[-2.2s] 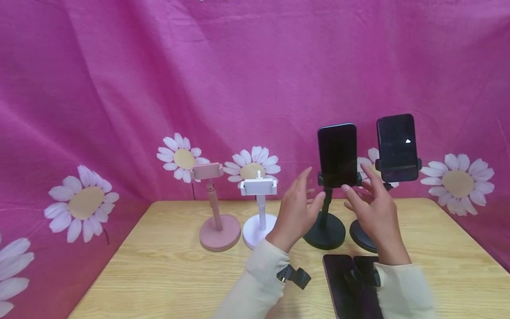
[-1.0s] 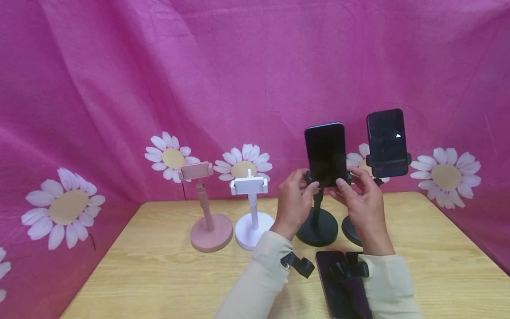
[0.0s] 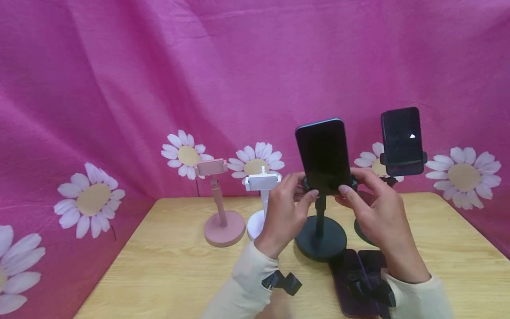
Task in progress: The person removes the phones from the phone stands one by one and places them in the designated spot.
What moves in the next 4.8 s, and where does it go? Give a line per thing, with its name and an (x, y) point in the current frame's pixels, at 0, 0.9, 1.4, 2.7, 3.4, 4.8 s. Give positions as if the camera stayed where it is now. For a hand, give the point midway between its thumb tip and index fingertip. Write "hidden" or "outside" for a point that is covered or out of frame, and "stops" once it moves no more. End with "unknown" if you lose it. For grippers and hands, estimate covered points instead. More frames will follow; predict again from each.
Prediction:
blue-edged smartphone: (324, 158) (290, 193) (285, 202) (282, 205) (284, 204) (291, 204)
dark green phone stand: (320, 211) (283, 250) (279, 252) (275, 257) stops
left hand: (316, 185) (285, 216) (284, 219) (271, 230) (270, 230) (267, 233)
right hand: (339, 178) (306, 216) (302, 221) (282, 197) (279, 197) (284, 199)

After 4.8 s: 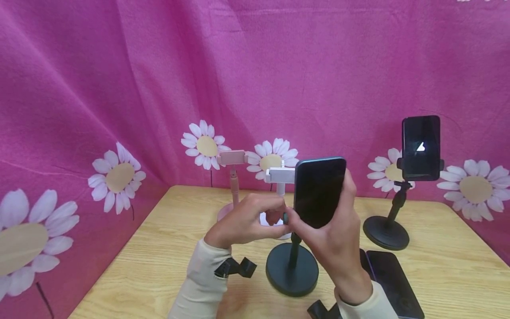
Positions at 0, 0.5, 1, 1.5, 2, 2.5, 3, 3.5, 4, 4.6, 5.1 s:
blue-edged smartphone: (318, 194) (320, 196) (324, 197) (325, 198) (328, 196) (356, 188) (384, 181) (349, 205) (327, 237) (318, 269) (318, 274)
dark green phone stand: (295, 245) (294, 243) (294, 243) (295, 242) (294, 241) (294, 241) (291, 239) (284, 239) (274, 240) stops
left hand: (288, 223) (288, 222) (288, 221) (290, 220) (291, 219) (291, 219) (284, 215) (275, 217) (264, 218) stops
right hand: (310, 190) (312, 189) (312, 193) (314, 193) (314, 197) (346, 185) (388, 173) (345, 189) (319, 220) (310, 256) (310, 262)

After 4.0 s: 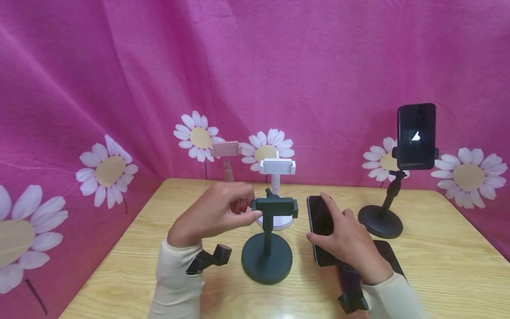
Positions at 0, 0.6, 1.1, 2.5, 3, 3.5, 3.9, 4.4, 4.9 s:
blue-edged smartphone: (322, 229) (313, 259) (313, 264) (320, 268) stops
dark green phone stand: (268, 232) (265, 231) (265, 231) (265, 231) (260, 230) (234, 225) (205, 219) (186, 216) (186, 216)
left hand: (258, 211) (256, 210) (257, 210) (262, 211) (252, 210) (222, 202) (191, 197) (169, 190) (172, 184)
right hand: (314, 212) (305, 247) (306, 253) (312, 256) stops

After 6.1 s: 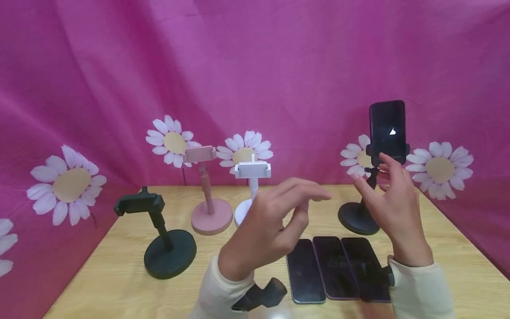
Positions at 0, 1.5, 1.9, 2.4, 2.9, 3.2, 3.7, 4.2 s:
black smartphone: (388, 133) (386, 135) (382, 134) (370, 134) (354, 134) (352, 125) (352, 122) (320, 144)
black phone stand: (369, 187) (370, 188) (365, 187) (355, 186) (342, 186) (341, 181) (334, 190) (308, 220)
left hand: (317, 198) (371, 153) (366, 152) (354, 152) (337, 153) (334, 148) (328, 154) (296, 182)
right hand: (366, 166) (392, 154) (388, 154) (375, 156) (363, 156) (365, 153) (370, 160) (346, 191)

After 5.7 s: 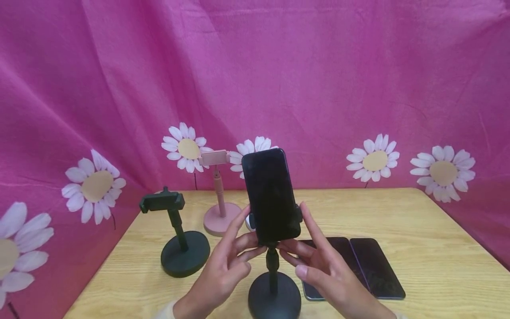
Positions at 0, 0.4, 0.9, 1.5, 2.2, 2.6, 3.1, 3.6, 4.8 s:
left hand: (255, 229) (260, 230) (268, 222) (266, 220) (265, 224) (260, 224) (259, 226) stops
right hand: (302, 231) (304, 230) (301, 234) (298, 237) (274, 183) (269, 181) (271, 181) stops

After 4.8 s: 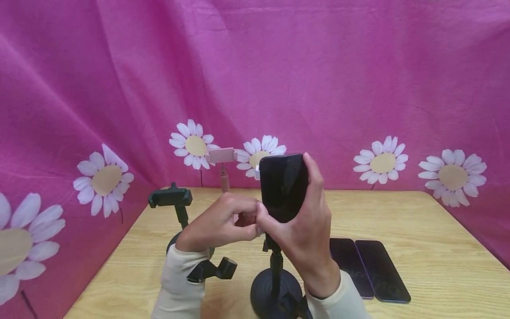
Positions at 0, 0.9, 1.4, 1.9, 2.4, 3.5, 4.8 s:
black smartphone: (284, 198) (287, 197) (289, 205) (290, 208) (289, 210) (285, 217) (417, 224)
right hand: (283, 181) (286, 181) (288, 187) (289, 190) (288, 192) (287, 201) (410, 205)

